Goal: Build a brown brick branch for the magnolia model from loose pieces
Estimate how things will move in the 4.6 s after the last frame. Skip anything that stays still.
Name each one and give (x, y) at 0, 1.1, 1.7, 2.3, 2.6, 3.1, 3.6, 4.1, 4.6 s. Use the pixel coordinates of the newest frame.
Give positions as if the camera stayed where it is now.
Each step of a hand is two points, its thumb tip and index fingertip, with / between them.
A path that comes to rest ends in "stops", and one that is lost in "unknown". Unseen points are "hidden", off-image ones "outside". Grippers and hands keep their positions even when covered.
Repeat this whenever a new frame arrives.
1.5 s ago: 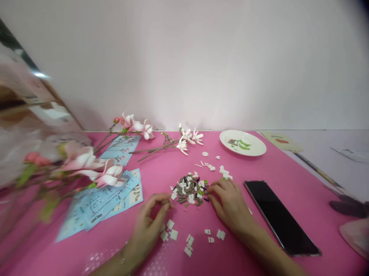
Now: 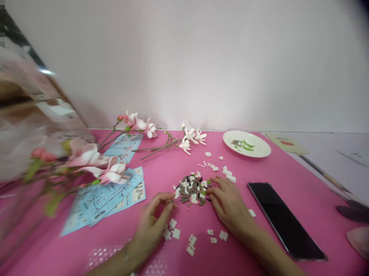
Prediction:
brown brick branch: (175, 203) (179, 207) (179, 208) (179, 209) (180, 209) (181, 216) (184, 224) (184, 225) (185, 227)
black connector pin: hidden hidden hidden (210, 196) (210, 197) (205, 202) (194, 224) (192, 224) (193, 227)
left hand: (171, 202)/(175, 198) (176, 210)/(181, 202) (178, 211)/(182, 206) (178, 211)/(182, 207) (178, 212)/(182, 207) (183, 219)/(186, 218) (186, 225)/(191, 224) stops
right hand: (213, 195)/(207, 194) (215, 191)/(209, 192) (212, 194)/(211, 196) (214, 192)/(211, 196) (213, 193)/(212, 197) (209, 203)/(210, 209) (198, 221)/(197, 227) (197, 223)/(197, 228) (195, 224)/(195, 230)

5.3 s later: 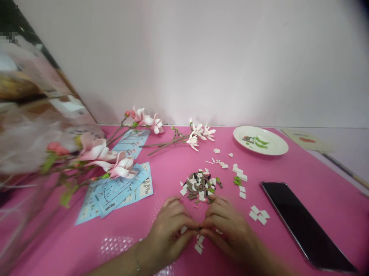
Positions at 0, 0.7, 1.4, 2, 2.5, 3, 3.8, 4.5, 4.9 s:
brown brick branch: (193, 228) (194, 220) (195, 219) (195, 223) (195, 225) (193, 225) (188, 214) (189, 216) (191, 218)
black connector pin: (200, 228) (202, 221) (204, 221) (202, 224) (200, 226) (200, 226) (194, 212) (196, 215) (197, 218)
short brown tube brick: hidden hidden hidden hidden hidden hidden (208, 199) (204, 213) (203, 219)
left hand: (196, 228)/(200, 230) (195, 222)/(197, 222) (195, 221)/(197, 221) (192, 224)/(197, 226) (192, 226)/(197, 229) (193, 225)/(200, 226) (189, 216)/(198, 214) (191, 216)/(196, 216) (191, 219)/(196, 219)
right hand: (203, 226)/(204, 233) (209, 219)/(209, 226) (210, 219)/(209, 225) (206, 221)/(204, 229) (205, 223)/(204, 233) (207, 220)/(204, 223) (214, 200)/(210, 201) (209, 212)/(205, 212) (207, 219)/(203, 221)

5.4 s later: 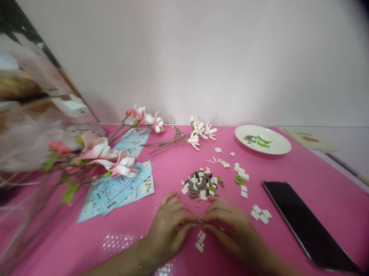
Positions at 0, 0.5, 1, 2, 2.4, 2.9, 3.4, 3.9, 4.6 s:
brown brick branch: (195, 222) (195, 218) (197, 220) (198, 227) (197, 223) (188, 225) (185, 220) (188, 215) (190, 216)
short brown tube brick: (203, 222) (204, 219) (207, 218) (203, 227) (203, 227) (194, 225) hidden hidden hidden
left hand: (193, 221)/(199, 224) (192, 217)/(196, 217) (193, 221)/(191, 230) (194, 229)/(195, 237) (193, 223)/(198, 226) (188, 222)/(190, 231) (189, 221)/(190, 222) (191, 219)/(192, 220) (192, 219)/(194, 222)
right hand: (204, 222)/(202, 225) (207, 221)/(204, 221) (210, 219)/(208, 221) (205, 228)/(206, 232) (206, 230)/(204, 233) (231, 193)/(220, 184) (223, 190)/(216, 186) (222, 191)/(217, 190) (224, 192)/(224, 197)

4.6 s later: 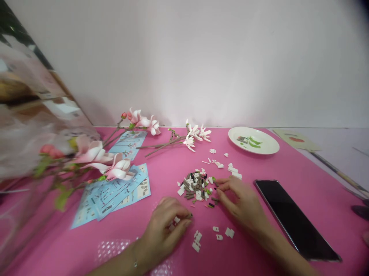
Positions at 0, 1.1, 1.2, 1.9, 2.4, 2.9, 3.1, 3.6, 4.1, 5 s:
brown brick branch: (186, 216) (190, 223) (190, 223) (191, 225) (192, 227) (186, 216) (183, 213) (184, 214) (184, 213) (186, 207)
black connector pin: (217, 188) (199, 221) (199, 221) (199, 225) (198, 227) (193, 213) (191, 209) (192, 210) (191, 210) (187, 198)
left hand: (188, 219)/(189, 221) (192, 223)/(196, 222) (192, 223)/(196, 223) (191, 226)/(198, 228) (191, 228)/(200, 229) (187, 216)/(196, 213) (186, 214)/(193, 211) (187, 215)/(194, 212) (186, 214)/(195, 211) (190, 213)/(189, 197)
right hand: (219, 192)/(218, 196) (202, 218)/(204, 224) (202, 219)/(203, 225) (203, 222)/(204, 229) (203, 226)/(204, 232) (208, 204)/(203, 202) (208, 199)/(204, 188) (203, 202)/(202, 188) (205, 203)/(202, 200) (208, 200)/(205, 206)

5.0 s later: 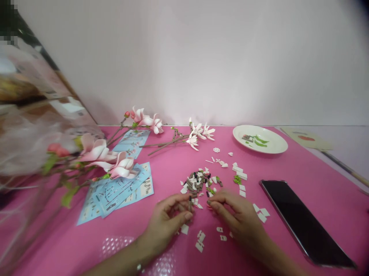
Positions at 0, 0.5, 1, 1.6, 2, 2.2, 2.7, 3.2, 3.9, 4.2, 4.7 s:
brown brick branch: (190, 207) (189, 212) (188, 214) (191, 217) (194, 220) (196, 222) (194, 220) (199, 222) (200, 224) (204, 220) (204, 235)
black connector pin: (190, 198) (197, 208) (199, 212) (199, 215) (199, 219) hidden hidden hidden hidden hidden hidden
brown tube brick: (209, 204) (205, 206) (205, 210) (204, 215) (203, 219) (202, 222) (203, 218) (206, 221) (205, 223) (212, 216) (212, 225)
left hand: (194, 213)/(192, 197) (192, 213)/(195, 215) (192, 214)/(194, 217) (190, 218)/(193, 222) (190, 223)/(194, 227) (191, 225)/(196, 230) (194, 223)/(197, 222) (191, 224)/(191, 235) (192, 223)/(191, 237) (195, 226)/(192, 241) (204, 244)/(213, 253)
right hand: (212, 200)/(209, 206) (212, 208)/(204, 208) (210, 209)/(204, 211) (208, 213)/(203, 216) (207, 216)/(202, 220) (206, 218)/(202, 225) (208, 215)/(209, 224) (212, 218)/(214, 230) (212, 217)/(216, 233) (218, 208)/(225, 226) (219, 213)/(225, 233)

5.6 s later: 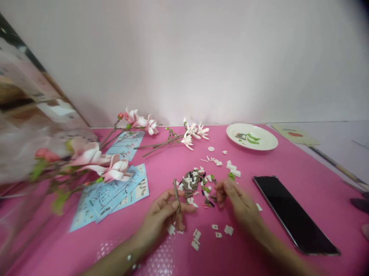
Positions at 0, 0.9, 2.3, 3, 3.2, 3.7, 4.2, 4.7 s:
brown brick branch: (177, 199) (174, 198) (178, 196) (184, 212) (186, 214) stops
brown tube brick: (175, 185) (170, 185) (173, 187) (179, 206) (182, 208) stops
black connector pin: hidden (200, 201) (200, 199) (195, 217) (194, 219) (193, 219) (194, 223) (195, 223)
left hand: (180, 200)/(182, 196) (175, 194)/(178, 199) (184, 206)/(185, 195) (194, 221)/(190, 217) (195, 224)/(189, 220) (196, 224)/(190, 221) (195, 226)/(192, 223) (197, 228)/(192, 220)
right hand: (222, 182)/(216, 196) (211, 189)/(210, 200) (206, 196)/(202, 200) (205, 212)/(198, 215) (204, 215)/(197, 217) (203, 217)/(194, 217) (203, 220)/(196, 223) (202, 221)/(197, 224)

